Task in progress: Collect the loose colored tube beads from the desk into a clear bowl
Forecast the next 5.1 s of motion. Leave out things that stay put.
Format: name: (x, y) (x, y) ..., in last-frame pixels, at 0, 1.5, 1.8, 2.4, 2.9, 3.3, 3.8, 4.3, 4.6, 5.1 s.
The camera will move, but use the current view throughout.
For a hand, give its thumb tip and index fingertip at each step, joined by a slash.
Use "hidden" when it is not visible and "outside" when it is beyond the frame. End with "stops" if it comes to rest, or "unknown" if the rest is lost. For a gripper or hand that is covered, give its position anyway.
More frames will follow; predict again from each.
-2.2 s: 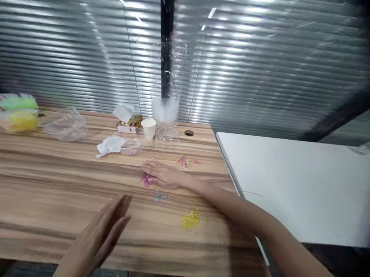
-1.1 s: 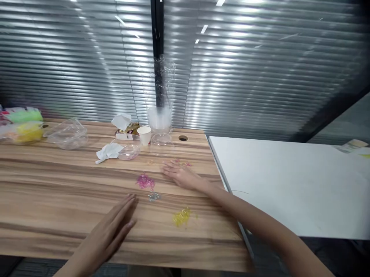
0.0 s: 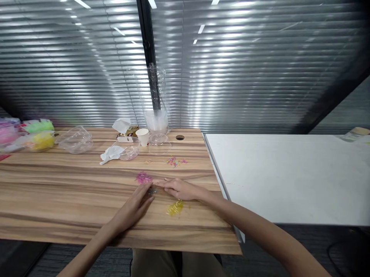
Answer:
left hand: (150, 199)/(153, 184) (165, 161)/(168, 162) (164, 163)/(167, 165) (162, 166)/(165, 169) (152, 191)/(157, 190) (148, 193)/(155, 187) (155, 201)/(161, 190) (166, 197)/(169, 197) stops
right hand: (165, 190)/(150, 185) (176, 167)/(172, 169) (177, 167)/(172, 168) (177, 168)/(172, 169) (165, 186)/(161, 186) (161, 190)/(158, 189) (162, 184)/(160, 187) (169, 174)/(169, 181) (169, 173)/(170, 181) (185, 159)/(180, 162)

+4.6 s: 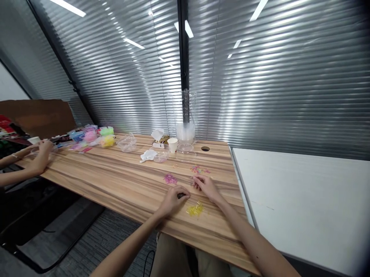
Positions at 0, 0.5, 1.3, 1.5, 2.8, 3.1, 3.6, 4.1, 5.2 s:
left hand: (189, 196)/(191, 197) (189, 195)/(190, 197) (196, 183)/(198, 183) (191, 168)/(196, 167) (191, 172)/(198, 168) (189, 172)/(194, 170) (177, 172)/(183, 173) (179, 165)/(183, 165) (186, 169)/(190, 171)
right hand: (192, 176)/(193, 184) (208, 167)/(203, 169) (198, 172)/(197, 172) (198, 172)/(196, 171) (199, 174)/(196, 174) (200, 176)/(198, 177) (201, 176)/(198, 177) (196, 182)/(192, 183) (195, 171)/(193, 170)

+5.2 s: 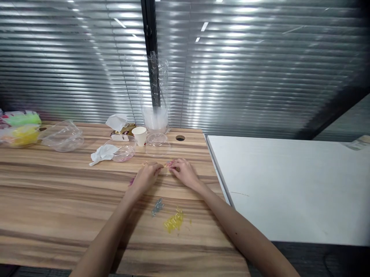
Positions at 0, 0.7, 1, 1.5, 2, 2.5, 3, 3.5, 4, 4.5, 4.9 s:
left hand: (159, 169)/(164, 170) (160, 171)/(167, 172) (152, 163)/(156, 161) (148, 175)/(152, 176) (155, 177)/(158, 180) (147, 170)/(151, 171) (174, 187)/(177, 191) (162, 173)/(168, 162) (163, 171)/(169, 160) (165, 172)/(169, 162) (166, 173)/(173, 166)
right hand: (170, 169)/(168, 169) (170, 170)/(167, 170) (170, 171)/(168, 172) (165, 174)/(163, 174) (166, 173)/(164, 176) (165, 162)/(162, 162) (176, 169)/(169, 165) (177, 169)/(171, 164) (173, 170)/(169, 163) (172, 173)/(168, 165) (177, 174)/(168, 168)

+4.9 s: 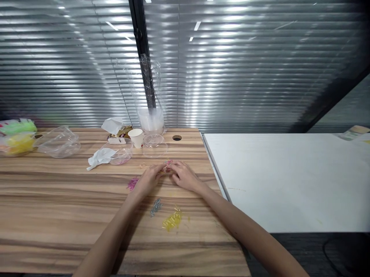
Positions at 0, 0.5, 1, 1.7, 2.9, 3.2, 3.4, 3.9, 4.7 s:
small bunch of yellow tube beads: hidden hidden hidden (171, 178) (171, 178) (170, 179) (169, 182) (169, 187) (178, 213)
left hand: (164, 173)/(169, 165) (164, 177)/(171, 172) (168, 179)/(174, 165) (172, 183)/(174, 163) (167, 174)/(170, 164) (164, 172)/(169, 164) (163, 172)/(168, 164) (157, 169)/(161, 163) (161, 169)/(165, 169)
right hand: (174, 174)/(165, 168) (180, 170)/(168, 166) (179, 170)/(171, 167) (181, 169)/(172, 170) (177, 173)/(166, 171) (174, 176)/(163, 176) (170, 179)/(161, 179) (168, 184)/(159, 186) (182, 211)/(170, 211)

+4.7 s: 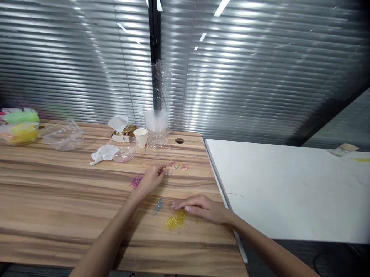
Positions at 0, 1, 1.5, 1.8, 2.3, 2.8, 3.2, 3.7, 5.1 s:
left hand: (165, 169)/(168, 170) (170, 176)/(174, 176) stops
right hand: (187, 210)/(174, 210) (186, 171)/(178, 168) (181, 173)/(177, 176) stops

